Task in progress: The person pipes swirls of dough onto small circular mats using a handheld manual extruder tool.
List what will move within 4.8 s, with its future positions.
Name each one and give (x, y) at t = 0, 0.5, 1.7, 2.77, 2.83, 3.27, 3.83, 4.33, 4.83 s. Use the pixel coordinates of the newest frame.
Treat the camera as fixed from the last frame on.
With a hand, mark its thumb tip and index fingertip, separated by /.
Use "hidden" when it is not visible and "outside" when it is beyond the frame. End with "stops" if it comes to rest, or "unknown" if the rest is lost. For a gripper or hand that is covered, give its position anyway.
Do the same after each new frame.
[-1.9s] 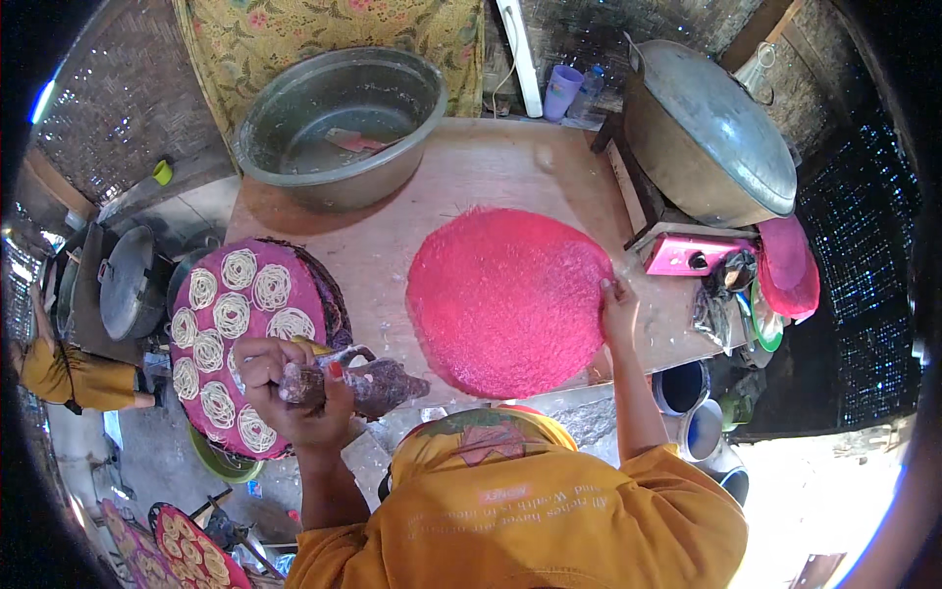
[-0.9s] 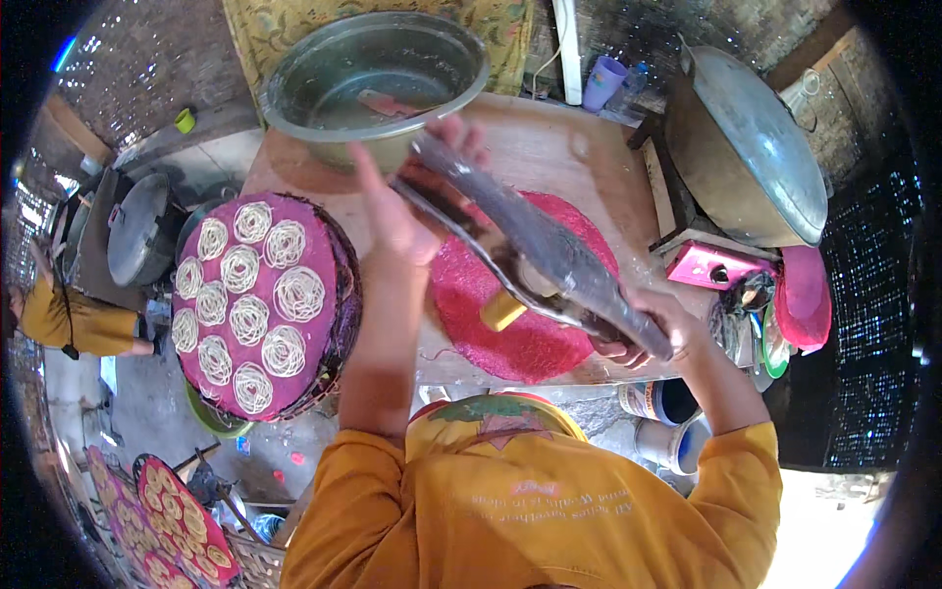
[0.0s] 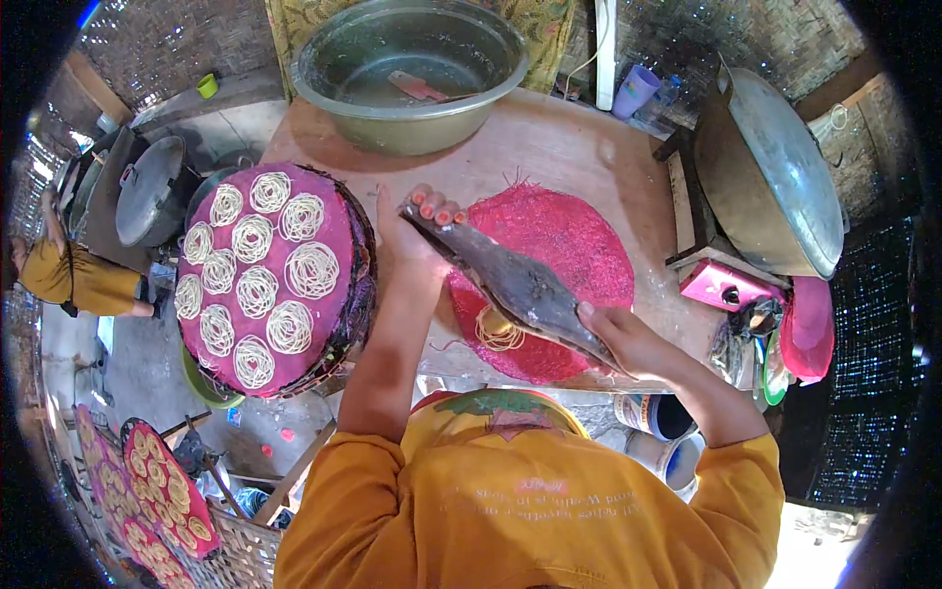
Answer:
wooden extruder half with brass barrel: (500, 306) (493, 279) (459, 258) (379, 204) (329, 180) outside outside (365, 1) outside
wooden extruder half with white plunger: (518, 283) (506, 254) (463, 232) (597, 121) (613, 108) outside (385, 33) (393, 28) (352, 20)
wooden dough spatula: (455, 97) (455, 97) (455, 97) (455, 97) (455, 97) (455, 97) (434, 74) (411, 106) outside
left hand: (382, 189)/(414, 206) (376, 166)/(407, 188) (313, 165)/(351, 178) (372, 246)/(392, 200) (345, 206)/(356, 163) outside outside (390, 6)/outside outside
right hand: (584, 309)/(582, 348) (565, 274)/(564, 314) (521, 239)/(529, 266) outside outside (425, 27)/(417, 43) (471, 71)/(475, 73) (426, 107)/(426, 110) outside

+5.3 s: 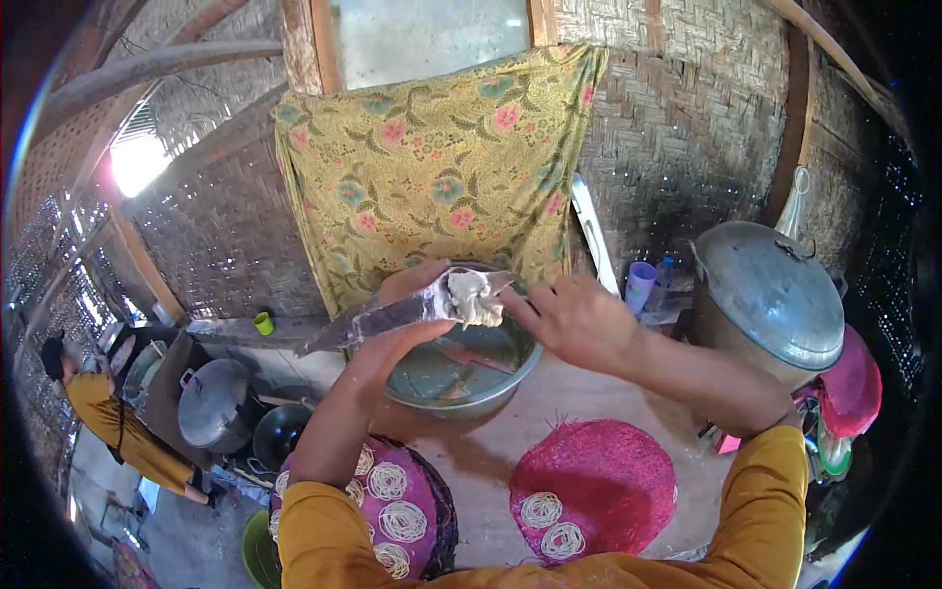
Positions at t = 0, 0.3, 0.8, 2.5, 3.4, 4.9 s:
wooden extruder half with brass barrel: (449, 299) (440, 290) (406, 276) (259, 297) (607, 546) (629, 530)
wooden extruder half with white plunger: (366, 338) (333, 345) (340, 357) (394, 395) (643, 507) (649, 505)
wooden dough spatula: (500, 300) (492, 281) (473, 269) hidden (504, 368) (504, 368)
left hand: (456, 302)/(454, 271) (445, 315)/(432, 270) (421, 288)/(415, 261) (283, 307)/(288, 303) (637, 572)/(637, 547) (533, 443)/(563, 451)
right hand: (545, 312)/(522, 288) (548, 288)/(520, 265) (529, 270)/(500, 251) (441, 382)/(416, 388) (647, 555)/(659, 492) (694, 519)/(682, 546)

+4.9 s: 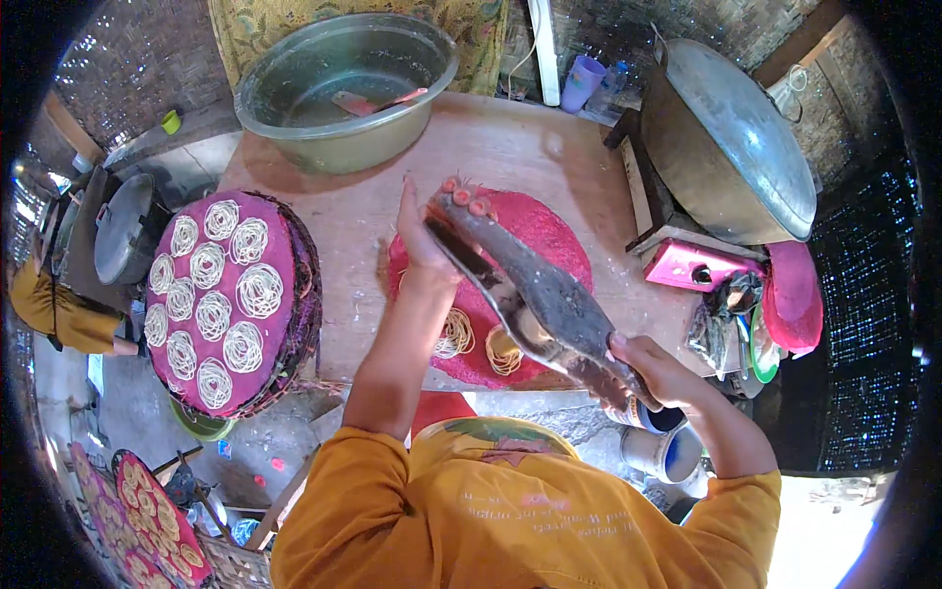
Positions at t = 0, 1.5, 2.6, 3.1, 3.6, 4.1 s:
wooden extruder half with brass barrel: (525, 327) (584, 309) (581, 252) (556, 243) (537, 381) (378, 214)
wooden extruder half with white plunger: (556, 294) (601, 284) (597, 232) (572, 223) (494, 319) (507, 165)
left hand: (408, 180)/(444, 192) (489, 181)/(513, 201) (491, 130)/(509, 152) (442, 118)/(476, 137) (508, 380)/(518, 359) (383, 258)/(391, 227)
right hand: (616, 337)/(596, 375) (651, 316)/(641, 352) (644, 256)/(639, 296) (621, 243)/(613, 280) (560, 250)/(548, 252) (420, 34)/outside

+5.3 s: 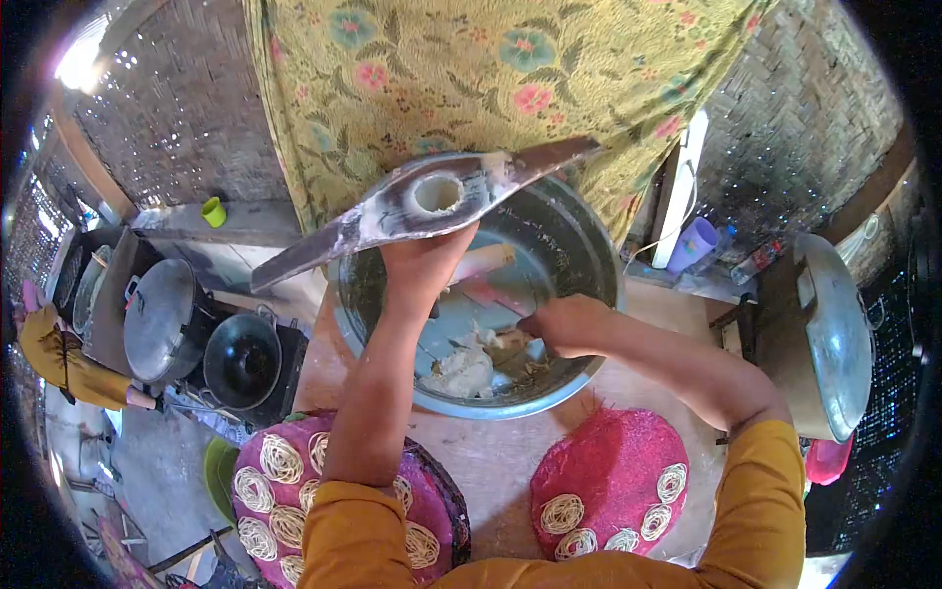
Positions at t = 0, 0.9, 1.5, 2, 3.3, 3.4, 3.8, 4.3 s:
wooden extruder half with brass barrel: (436, 196) (551, 248) (522, 266) (497, 192) (290, 182) (200, 174) (46, 372) (591, 506)
wooden extruder half with white plunger: (471, 265) hidden hidden (454, 375) (334, 357) (279, 355) (373, 487) (761, 456)
wooden dough spatula: (512, 342) (757, 278) (845, 384) (852, 350) (522, 321) (479, 306) (538, 368) (616, 448)
left hand: (455, 205)/(442, 174) (593, 252)/(594, 216) (563, 266)/(545, 221) (547, 215)/(525, 164) (359, 172)/(319, 129) (229, 166)/(199, 134) (66, 355)/(79, 348) (575, 508)/(595, 461)
right hand: (542, 338)/(535, 334) (843, 303)/(819, 279) (853, 420)/(862, 389) (871, 394)/(887, 358) (624, 416)/(588, 345) (552, 379)/(529, 324) (496, 435)/(435, 434) (763, 490)/(726, 455)

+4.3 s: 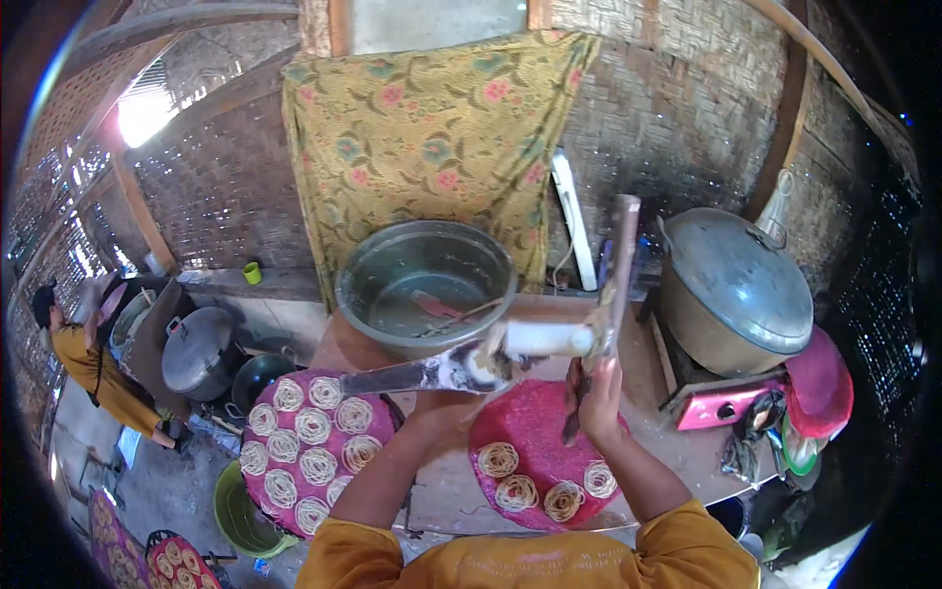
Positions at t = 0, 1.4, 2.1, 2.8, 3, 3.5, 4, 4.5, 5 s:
wooden extruder half with brass barrel: (464, 368) (569, 448) (556, 436) (589, 415) (579, 406) (587, 412) (585, 400) (612, 387) (615, 389)
wooden extruder half with white plunger: (601, 331) (588, 409) (575, 411) (604, 390) (597, 386) (604, 393) (599, 376) (624, 369) (626, 371)
left hand: (442, 352)/(461, 336) (489, 358)/(518, 350) (458, 354)/(482, 357) (498, 339)/(522, 342) (499, 329)/(519, 334) (499, 340)/(518, 343) (512, 315)/(526, 327) (535, 309)/(550, 319) (540, 318)/(552, 329)
right hand: (609, 354)/(577, 343) (639, 431)/(610, 455) (629, 444)/(621, 456) (643, 401)/(637, 430) (643, 407)/(642, 433) (647, 409)/(650, 432) (643, 395)/(631, 420) (660, 378)/(661, 407) (659, 381)/(662, 408)

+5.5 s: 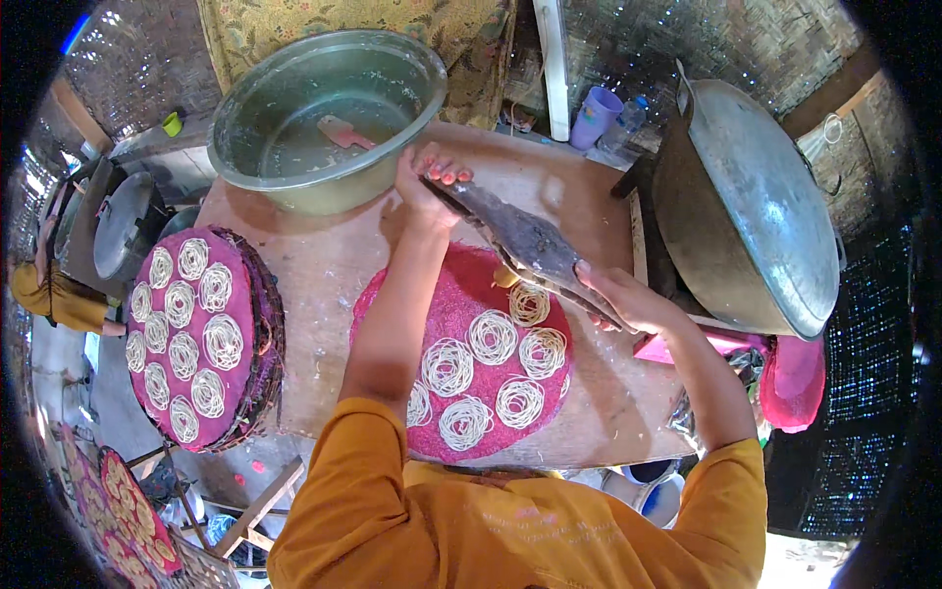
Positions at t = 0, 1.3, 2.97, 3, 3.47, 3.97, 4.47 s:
wooden extruder half with brass barrel: (514, 268) (458, 292) (254, 26) (260, 26) (271, 41) (267, 42) (311, 47)
wooden extruder half with white plunger: (530, 241) (476, 245) (274, 74) (276, 74) (291, 76) (289, 72) hidden
wooden dough spatula: hidden hidden (367, 178) (367, 175) (364, 143) (314, 165) outside
left hand: (413, 141)/(424, 164) (400, 261)/(404, 212) (277, 26)/(266, 18) (284, 27)/(273, 17) (291, 47)/(285, 33) (287, 46)/(282, 35) (327, 54)/(321, 30)
right hand: (581, 271)/(583, 303) (581, 268)/(572, 304) (372, 149)/(372, 145) (373, 152)/(374, 149) (394, 136)/(388, 139) (338, 174)/(329, 178) outside

